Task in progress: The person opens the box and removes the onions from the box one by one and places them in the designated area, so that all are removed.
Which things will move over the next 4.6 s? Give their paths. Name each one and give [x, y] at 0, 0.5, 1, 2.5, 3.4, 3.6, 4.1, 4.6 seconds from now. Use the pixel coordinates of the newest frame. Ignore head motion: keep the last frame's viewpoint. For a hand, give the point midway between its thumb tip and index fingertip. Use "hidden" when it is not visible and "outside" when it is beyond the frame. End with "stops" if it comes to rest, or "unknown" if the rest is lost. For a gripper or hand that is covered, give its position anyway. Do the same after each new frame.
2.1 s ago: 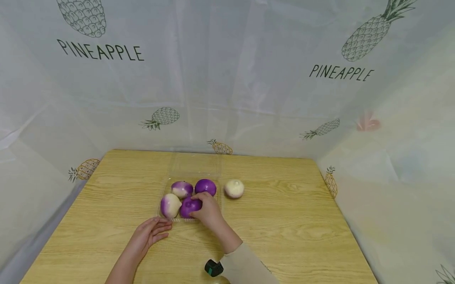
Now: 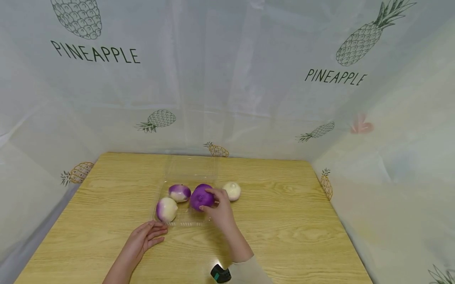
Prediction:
purple onion: [202, 200] [222, 189] [241, 186] [252, 193] stops
right hand: [202, 200] [224, 190] [244, 188] [258, 193] stops

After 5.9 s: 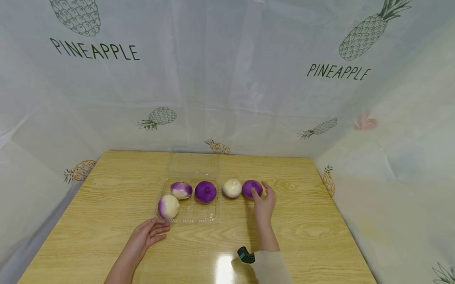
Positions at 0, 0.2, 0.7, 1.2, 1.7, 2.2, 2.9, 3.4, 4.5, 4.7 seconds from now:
white and purple onion: [168, 207] [168, 207] [168, 207] [168, 207] [168, 207] [168, 206] [168, 207] [168, 207] [179, 203] [184, 201]
right hand: [258, 188] [247, 189] [209, 196] [187, 205] [175, 208] [169, 207] [165, 208] [165, 209] [176, 205] [181, 204]

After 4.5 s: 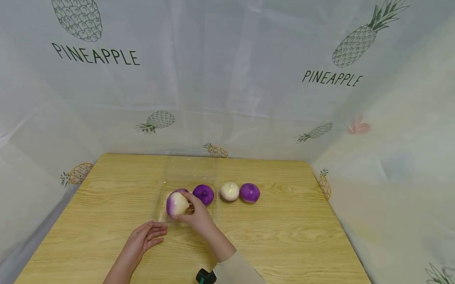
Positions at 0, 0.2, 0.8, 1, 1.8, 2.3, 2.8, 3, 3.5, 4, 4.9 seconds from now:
white and purple onion: [177, 205] [182, 203] [204, 196] [213, 193] [243, 192] [260, 191] [267, 194] stops
right hand: [174, 207] [179, 206] [204, 198] [212, 195] [245, 194] [264, 193] [272, 197] [274, 198] [277, 198] [275, 195] [273, 194]

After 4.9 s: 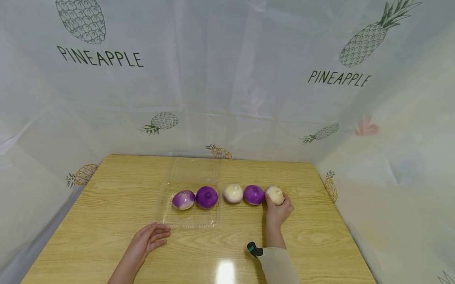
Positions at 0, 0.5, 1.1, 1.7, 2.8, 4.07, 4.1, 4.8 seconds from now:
right hand: [277, 197] [277, 197] [277, 198] [277, 199] [246, 210] [209, 201] [209, 201] [205, 199]

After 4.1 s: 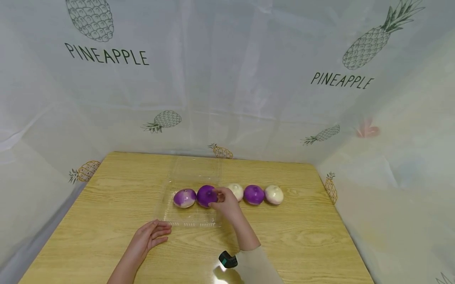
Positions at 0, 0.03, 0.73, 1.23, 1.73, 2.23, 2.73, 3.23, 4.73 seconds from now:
purple onion: [207, 196] [207, 196] [208, 196] [207, 197] [207, 197] [208, 196] [212, 192] [226, 187] [282, 183]
right hand: [210, 200] [210, 199] [207, 197] [205, 198] [205, 199] [207, 196] [213, 192] [227, 188] [286, 183]

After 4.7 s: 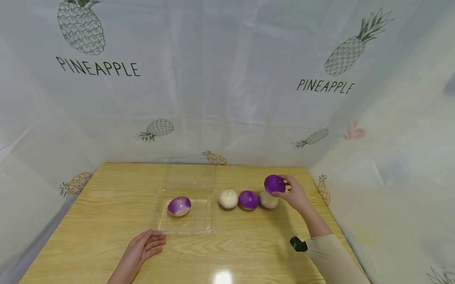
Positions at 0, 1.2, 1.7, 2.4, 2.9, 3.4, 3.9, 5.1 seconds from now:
purple onion: [274, 185] [288, 195] [288, 198] stops
right hand: [278, 186] [292, 197] [291, 200] [290, 200] [290, 199] [291, 198] [291, 199] [251, 195]

